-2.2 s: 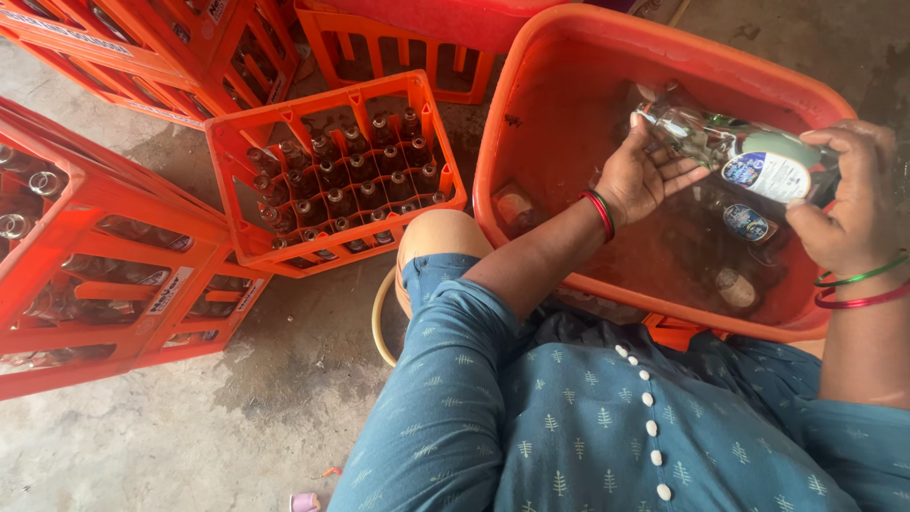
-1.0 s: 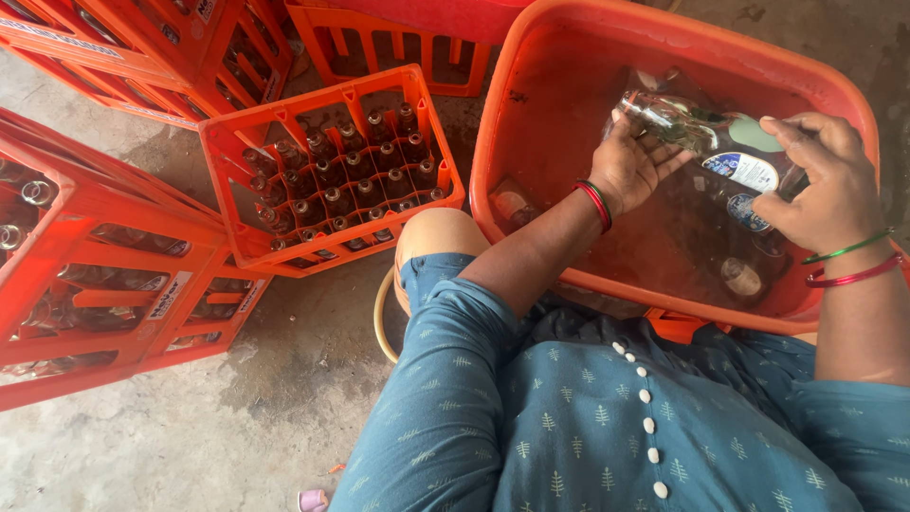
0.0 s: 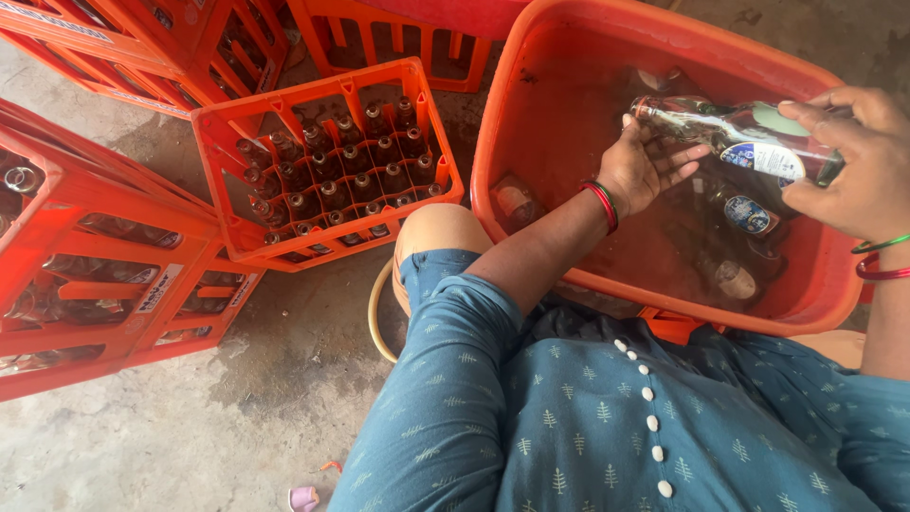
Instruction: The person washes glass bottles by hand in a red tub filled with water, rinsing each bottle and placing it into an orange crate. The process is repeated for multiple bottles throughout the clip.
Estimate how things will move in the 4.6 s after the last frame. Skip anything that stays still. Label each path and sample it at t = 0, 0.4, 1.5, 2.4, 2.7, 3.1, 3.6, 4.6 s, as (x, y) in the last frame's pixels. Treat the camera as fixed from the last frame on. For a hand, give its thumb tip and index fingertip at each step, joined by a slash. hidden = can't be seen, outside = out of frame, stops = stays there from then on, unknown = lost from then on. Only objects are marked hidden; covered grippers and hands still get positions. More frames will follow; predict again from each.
clear glass bottle with blue-white label: (739, 138) (748, 130) (759, 138) outside (897, 357) (736, 344) hidden hidden
clear glass bottle with blue-white label: (518, 202) (518, 202) (518, 202) (518, 202) hidden hidden hidden (645, 167)
left hand: (625, 112)/(678, 123) (629, 114)/(680, 130) (723, 183)/(719, 92) (866, 240)/outside (623, 198)/(643, 165) (450, 211)/(449, 191) (438, 196)/(442, 172) (568, 129)/(577, 143)
right hand: (795, 182)/(787, 110) (801, 181)/(789, 102) (798, 188)/(750, 165) outside outside (724, 342)/(737, 330) (664, 330)/(666, 322) (723, 230)/(732, 204)

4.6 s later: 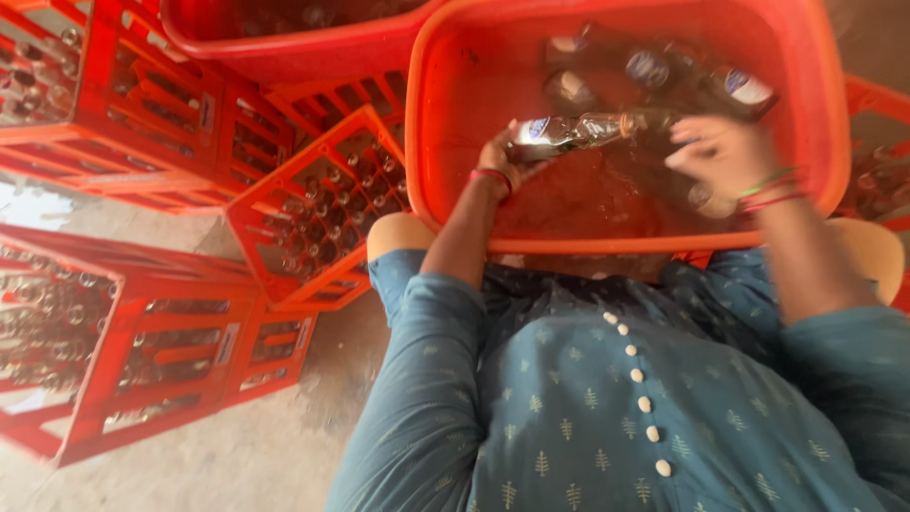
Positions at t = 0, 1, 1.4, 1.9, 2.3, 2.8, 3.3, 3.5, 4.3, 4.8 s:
clear glass bottle with blue-white label: (566, 134) (585, 128) (594, 130) (591, 122) (571, 128) (583, 111) (554, 140) (555, 136) (545, 132) (537, 127)
left hand: (511, 120)/(531, 128) (569, 108)/(558, 89) (552, 120)/(553, 116) (561, 124)/(558, 122) (559, 115)/(566, 93) (570, 99)/(572, 74) (551, 82)/(541, 95) (541, 79)/(554, 106) (540, 81)/(559, 104) (537, 80)/(559, 101)
right hand: (676, 161)/(679, 133) (695, 108)/(687, 109) (706, 103)/(682, 120) (711, 94)/(687, 108) (697, 98)/(668, 117) (694, 93)/(659, 101) (688, 120)/(649, 139) (685, 115)/(657, 131) (673, 95)/(668, 113) (672, 83)/(668, 101)

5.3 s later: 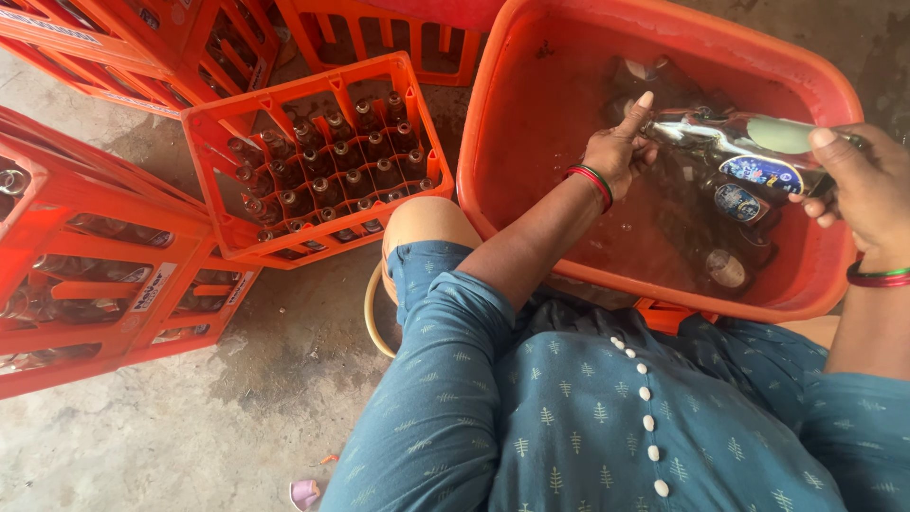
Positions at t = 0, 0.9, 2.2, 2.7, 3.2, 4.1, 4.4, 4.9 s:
clear glass bottle with blue-white label: (745, 149) (763, 135) (717, 124) (768, 152) outside (748, 297) (762, 308) hidden
left hand: (647, 97)/(646, 130) (658, 102)/(656, 134) (710, 195)/(706, 82) (715, 201)/(735, 113) (580, 165)/(577, 137) (503, 222)/(508, 207) (492, 225)/(488, 220) (546, 230)/(537, 223)
right hand: (818, 130)/(791, 166) (841, 96)/(826, 130) (715, 171)/(687, 177) (876, 125)/(867, 132) outside (734, 308)/(740, 286) (746, 317)/(749, 297) (646, 297)/(648, 288)

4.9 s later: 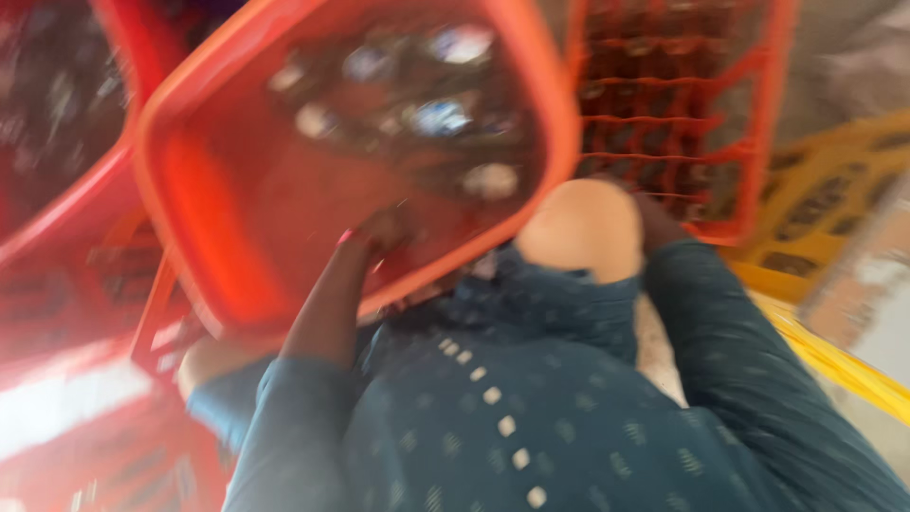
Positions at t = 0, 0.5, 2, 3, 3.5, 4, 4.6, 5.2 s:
clear glass bottle with blue-white label: (469, 181) (450, 205) (380, 183) (352, 185) (342, 200) (424, 206) (412, 209) (405, 211)
left hand: (418, 233)/(413, 229) (424, 193)/(428, 169) (355, 162)/(357, 156) (340, 169)/(345, 158) (334, 171)/(346, 171) (418, 190)/(402, 173) (393, 203)/(394, 190) (392, 192)/(398, 180)
right hand: (572, 196)/(571, 185) (617, 133)/(617, 122) (459, 101)/(456, 119) (453, 89)/(447, 104) (446, 106)/(436, 104) (516, 203)/(495, 163) (503, 187)/(496, 156) (485, 198)/(473, 158)

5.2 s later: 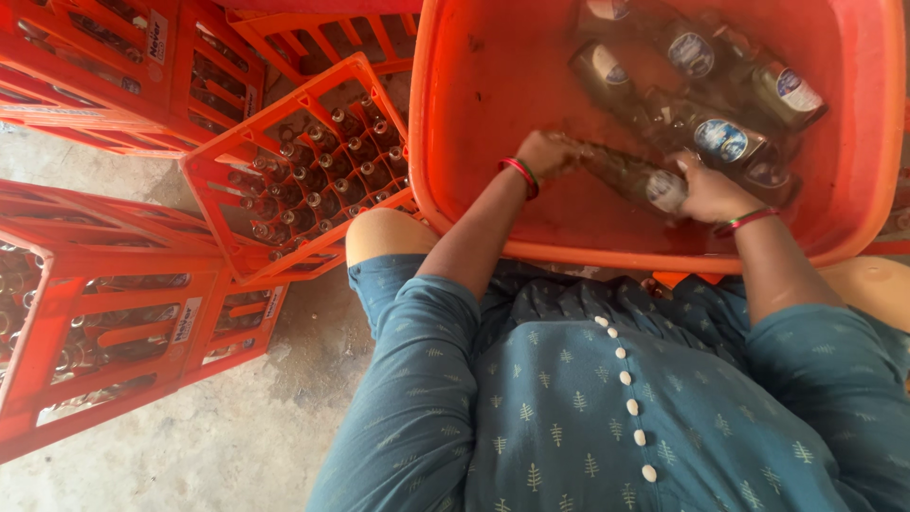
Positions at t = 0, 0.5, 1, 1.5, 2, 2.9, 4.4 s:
clear glass bottle with blue-white label: (640, 181) (683, 116) (699, 127) (694, 122) (718, 117) (753, 90) (747, 75)
left hand: (569, 158)/(579, 150) (607, 90)/(602, 77) (613, 86)/(617, 67) (601, 63)/(607, 68) (607, 79)/(620, 94) (620, 87)/(630, 89) (605, 73)/(623, 50)
right hand: (664, 211)/(667, 172) (750, 122)/(737, 111) (769, 121)/(720, 118) (768, 133)/(743, 112) (801, 111)/(802, 112) (835, 64)/(869, 41) (886, 30)/(813, 62)

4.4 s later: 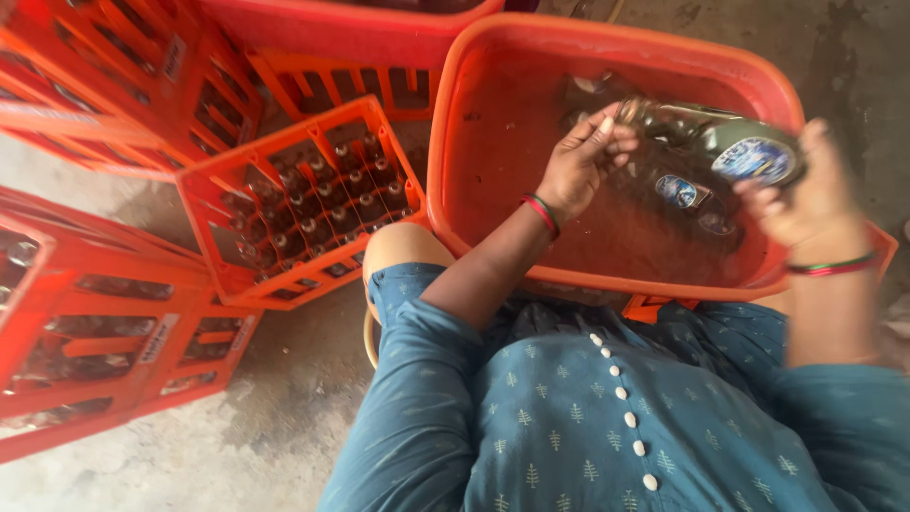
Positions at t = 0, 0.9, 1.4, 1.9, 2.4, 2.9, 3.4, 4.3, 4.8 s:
clear glass bottle with blue-white label: (718, 141) (774, 163) (838, 307) hidden hidden hidden hidden hidden hidden
clear glass bottle with blue-white label: (673, 186) (673, 186) (673, 186) (673, 186) (664, 190) (640, 230) (630, 250) stops
clear glass bottle with blue-white label: (712, 225) (712, 225) (712, 225) (712, 225) (712, 225) (712, 225) (677, 212) (611, 188) (678, 190)
left hand: (607, 127)/(620, 111) (717, 214)/(749, 109) (627, 237)/(634, 196) (566, 225)/(573, 192) (587, 202)/(608, 170) (579, 228)/(602, 214) (575, 226)/(579, 197) (558, 133)/(546, 133) (600, 163)/(597, 157)
right hand: (818, 119)/(765, 138) (848, 140)/(865, 142) (853, 294)/(877, 291) (705, 298)/(716, 302) (716, 321)/(717, 317) (671, 237)/(669, 215) (658, 226)/(656, 219) (655, 206)/(648, 179) (746, 176)/(727, 182)

